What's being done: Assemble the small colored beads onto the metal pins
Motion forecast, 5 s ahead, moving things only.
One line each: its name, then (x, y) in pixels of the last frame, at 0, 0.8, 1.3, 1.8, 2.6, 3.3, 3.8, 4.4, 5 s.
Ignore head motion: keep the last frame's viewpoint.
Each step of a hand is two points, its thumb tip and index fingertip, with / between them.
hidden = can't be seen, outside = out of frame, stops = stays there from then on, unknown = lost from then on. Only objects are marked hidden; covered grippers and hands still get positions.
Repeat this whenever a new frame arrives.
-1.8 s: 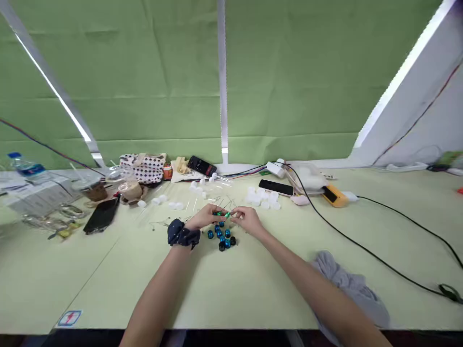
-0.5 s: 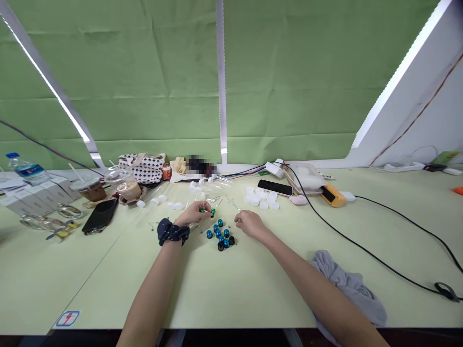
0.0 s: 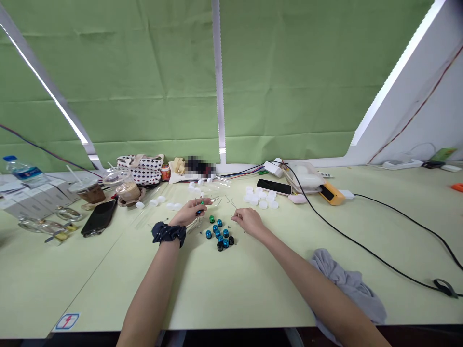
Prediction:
green metallic bead: (202, 204) (222, 211) (222, 212) (224, 212) stops
left hand: (209, 207)/(213, 201) (224, 215)/(232, 205) (226, 216)/(234, 207) (228, 218)/(235, 207) (233, 218)/(235, 210) (232, 216)/(230, 213) stops
right hand: (234, 218)/(235, 220) (227, 213)/(225, 216) (228, 214)/(227, 218) (231, 216)/(230, 221) (233, 216)/(236, 219) (232, 215)/(234, 217) (230, 216)/(228, 214) stops

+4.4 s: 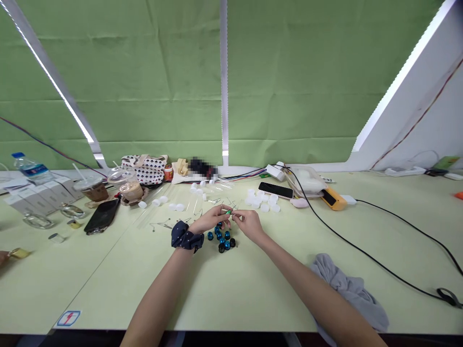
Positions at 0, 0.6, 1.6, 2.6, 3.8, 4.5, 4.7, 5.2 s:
blue metallic bead: hidden hidden hidden (216, 210) (228, 214) (230, 215) (229, 213) (233, 215)
left hand: (233, 215)/(234, 212) (233, 218)/(233, 214) (192, 208)/(194, 207) (219, 203)/(226, 201) (229, 214)/(236, 211) (231, 218)/(238, 215) (233, 217)/(238, 214) (235, 218)/(239, 213)
right hand: (234, 216)/(229, 215) (231, 219)/(232, 215) (232, 220)/(232, 219) (242, 225)/(242, 229) (233, 215)/(231, 216) (231, 219)/(234, 223) (235, 217)/(235, 221) (235, 216)/(239, 220)

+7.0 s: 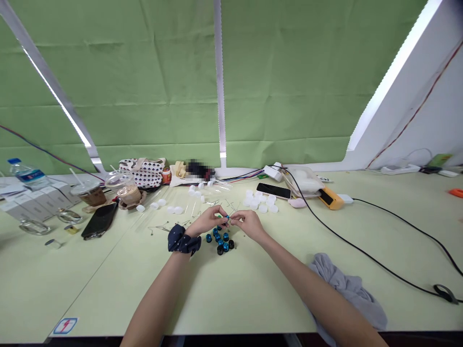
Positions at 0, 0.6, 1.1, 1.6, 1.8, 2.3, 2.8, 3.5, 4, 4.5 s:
left hand: (229, 219)/(226, 217) (229, 219)/(232, 216) (178, 216)/(183, 217) unknown
right hand: (231, 221)/(229, 220) (230, 220)/(229, 218) (231, 219)/(231, 218) (234, 218)/(234, 217) (235, 220)/(234, 218) (243, 224)/(240, 225) (244, 222)/(242, 223) (243, 223)/(243, 222) (250, 222)/(246, 220) (249, 241)/(244, 234)

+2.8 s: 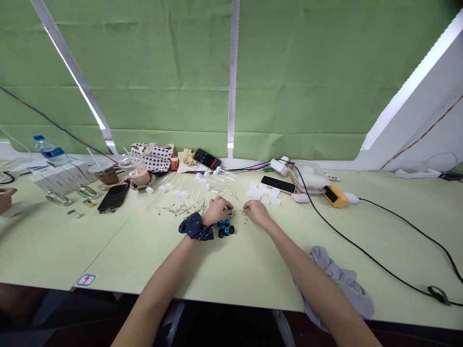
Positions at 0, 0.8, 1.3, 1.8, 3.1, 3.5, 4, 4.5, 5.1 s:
bunch of blue and black beads: (226, 231) (226, 231) (226, 231) (226, 231) (226, 232) (221, 222) (222, 224) (223, 224) (223, 228)
left hand: (231, 212)/(234, 211) (222, 235)/(221, 226) (225, 238)/(224, 225) (226, 241)/(228, 223) (224, 237)/(223, 234) (226, 228)/(231, 225) (223, 224)/(229, 217) (224, 228)/(230, 217) (226, 233)/(233, 228)
right hand: (245, 211)/(243, 212) (244, 212)/(245, 211) (252, 212)/(248, 209) (249, 228)/(244, 222) (227, 236)/(222, 235) (230, 232)/(219, 226) (225, 233)/(219, 225) (234, 223)/(230, 213) (230, 228)/(225, 226)

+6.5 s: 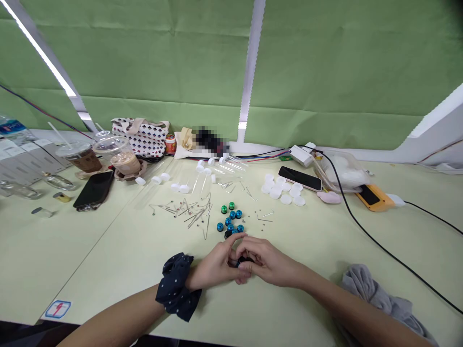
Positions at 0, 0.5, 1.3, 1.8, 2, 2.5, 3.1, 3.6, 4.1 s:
bunch of blue and black beads: (242, 261) (241, 244) stops
left hand: (251, 275)/(250, 238) (247, 252)/(243, 244) (246, 258)/(245, 240) (245, 256)/(242, 237) (246, 258)/(243, 238) (245, 259)/(244, 241) (246, 258)/(246, 242) (247, 255)/(245, 240) (245, 253)/(245, 240)
right hand: (243, 268)/(238, 264) (247, 242)/(244, 240) (246, 245)/(248, 238) (248, 243)/(243, 236) (247, 245)/(243, 241) (247, 244)/(244, 240) (246, 243)/(245, 240) (247, 237)/(244, 244) (248, 240)/(244, 240)

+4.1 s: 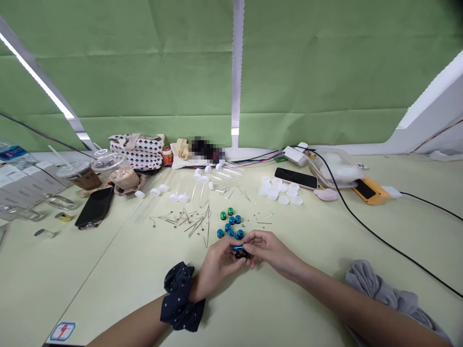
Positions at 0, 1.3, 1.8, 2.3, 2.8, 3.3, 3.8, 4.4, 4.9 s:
right hand: (246, 245)/(244, 245) (246, 243)/(243, 250) (245, 245)/(242, 248) (244, 251)/(244, 247) (246, 253)/(244, 243) (246, 244)/(244, 247) (247, 251)/(244, 239) (248, 257)/(247, 238) (248, 243)/(245, 246)

